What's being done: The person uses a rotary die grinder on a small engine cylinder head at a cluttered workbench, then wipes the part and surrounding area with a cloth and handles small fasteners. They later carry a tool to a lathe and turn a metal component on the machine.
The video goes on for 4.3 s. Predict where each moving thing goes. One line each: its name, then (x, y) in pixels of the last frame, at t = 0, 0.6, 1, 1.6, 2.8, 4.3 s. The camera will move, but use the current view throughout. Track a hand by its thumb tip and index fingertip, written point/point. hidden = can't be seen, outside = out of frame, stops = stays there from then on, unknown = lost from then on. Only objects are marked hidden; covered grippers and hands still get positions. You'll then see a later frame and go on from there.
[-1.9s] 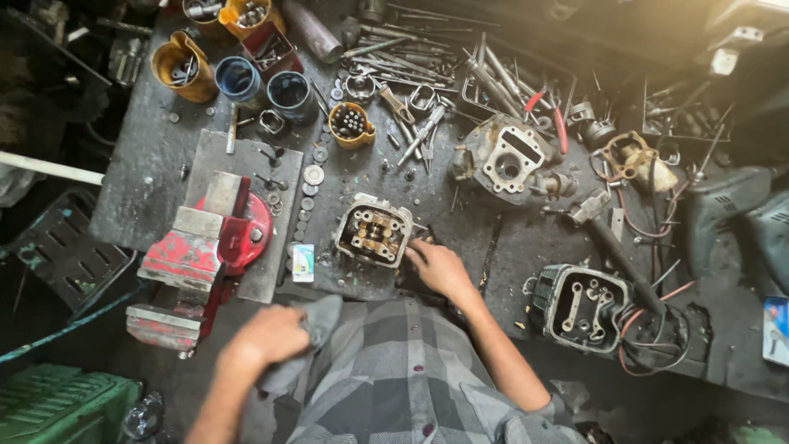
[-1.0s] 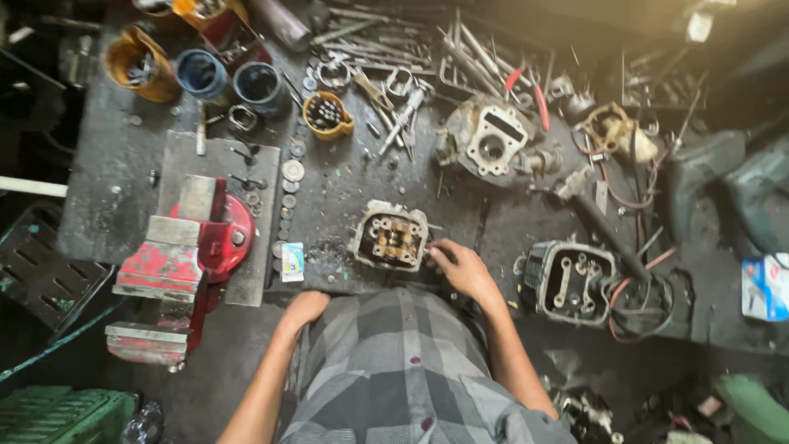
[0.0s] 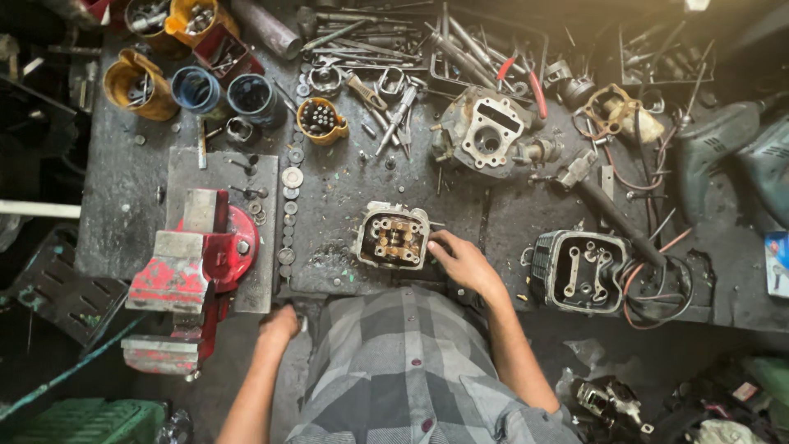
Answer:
small engine cylinder head with brown rocker area: (393, 238) (393, 238) (387, 235) (367, 252) stops
thin steel engine valve: (438, 223) (437, 224) (430, 219) (338, 212) (341, 186) (363, 202)
left hand: (301, 310)/(294, 303) (349, 273)/(343, 268) (377, 244)/(349, 213) (327, 262)/(331, 259) (347, 185)/(346, 170) (354, 197)/(366, 190)
right hand: (430, 246)/(429, 238) (429, 245)/(430, 238) (412, 246)/(421, 234) (384, 177)/(400, 165) (362, 186)/(362, 169) (388, 229)/(384, 231)

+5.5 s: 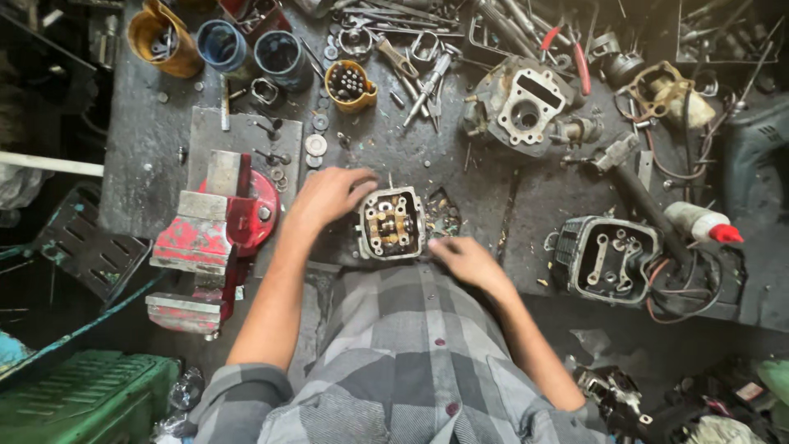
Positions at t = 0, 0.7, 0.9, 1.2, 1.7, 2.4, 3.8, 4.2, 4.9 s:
small engine cylinder head with brown rocker area: (391, 224) (378, 230) (373, 224) (371, 221) (374, 223) (368, 223) (368, 223) hidden hidden
thin steel engine valve: (390, 180) (348, 200) (329, 215) hidden hidden hidden hidden hidden hidden
short metal valve guide: hidden hidden hidden hidden hidden (324, 216) outside hidden hidden
left hand: (376, 181)/(374, 173) (339, 219)/(331, 221) (337, 243)/(330, 248) (395, 263)/(385, 267) (360, 235)/(345, 203) (330, 215)/(328, 196) outside outside outside
right hand: (430, 243)/(434, 248) (417, 219)/(417, 255) (401, 196)/(413, 215) (352, 177)/(368, 178) (396, 193)/(396, 186) (429, 215)/(427, 207) outside outside outside

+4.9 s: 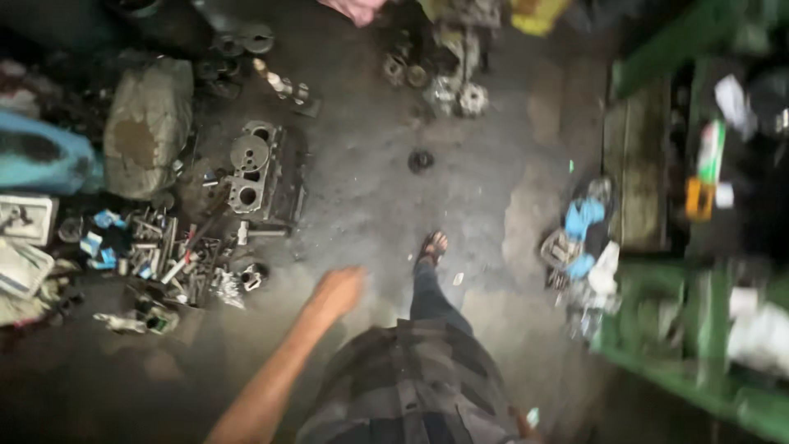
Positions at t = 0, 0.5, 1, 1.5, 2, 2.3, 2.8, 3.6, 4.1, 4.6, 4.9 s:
left hand: (366, 286)/(363, 278) (354, 242)/(351, 246) (301, 96)/(297, 103) outside outside outside outside outside outside outside outside
right hand: (491, 393)/(491, 385) (494, 171)/(489, 165) (420, 25)/(419, 25) outside outside outside outside outside outside outside outside

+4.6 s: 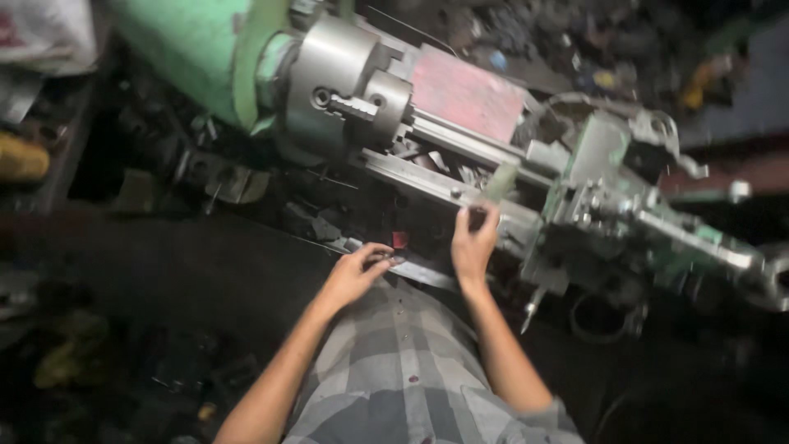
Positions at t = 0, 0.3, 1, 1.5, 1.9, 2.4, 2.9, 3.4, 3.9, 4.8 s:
T-handle chuck key: hidden hidden hidden hidden (338, 234) (338, 194) (386, 106) (357, 119) (360, 104) (362, 117)
short metal valve guide: (393, 258) hidden hidden hidden hidden hidden (411, 221) (422, 134) (412, 120) (412, 125)
left hand: (394, 261)/(396, 243) (380, 212)/(370, 197) (323, 174)/(326, 153) (323, 197)/(319, 195) (334, 232)/(327, 223) (302, 186)/(326, 166) (344, 89)/(377, 73) (323, 115)/(341, 81) (373, 121)/(362, 88) (375, 134)/(381, 87)
right hand: (458, 203)/(470, 197) (428, 237)/(416, 253) (438, 224)/(440, 226) (403, 258)/(402, 255) (427, 248)/(428, 250) (421, 235)/(426, 234) (393, 215)/(397, 214) (420, 134)/(420, 120) (410, 114)/(414, 108) (405, 123)/(410, 113)

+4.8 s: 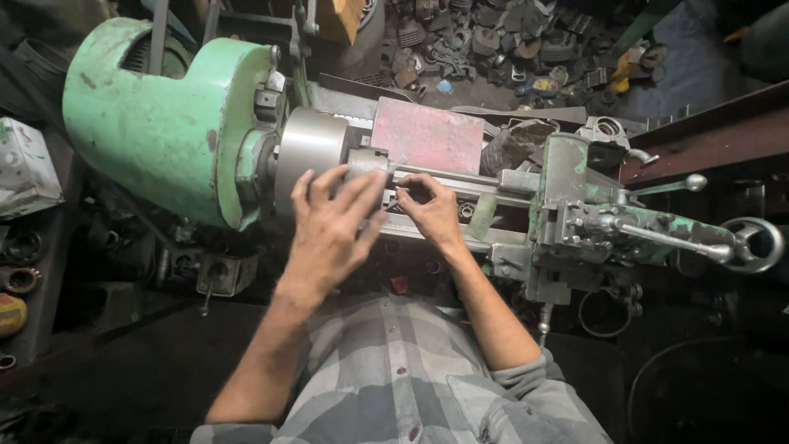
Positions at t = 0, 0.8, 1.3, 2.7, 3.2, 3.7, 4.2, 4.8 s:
left hand: (382, 219)/(381, 179) (388, 209)/(340, 153) (378, 223)/(366, 182) (367, 231)/(343, 167) (342, 264)/(340, 252) (323, 369)/(323, 355) (328, 349)/(335, 337) (315, 339)/(318, 329)
right hand: (396, 190)/(398, 180) (394, 190)/(395, 178) (394, 189)/(395, 178) (399, 205)/(408, 180) (400, 243)/(400, 229) (392, 265)/(391, 257) (393, 270)/(387, 264) (378, 264)/(374, 261)

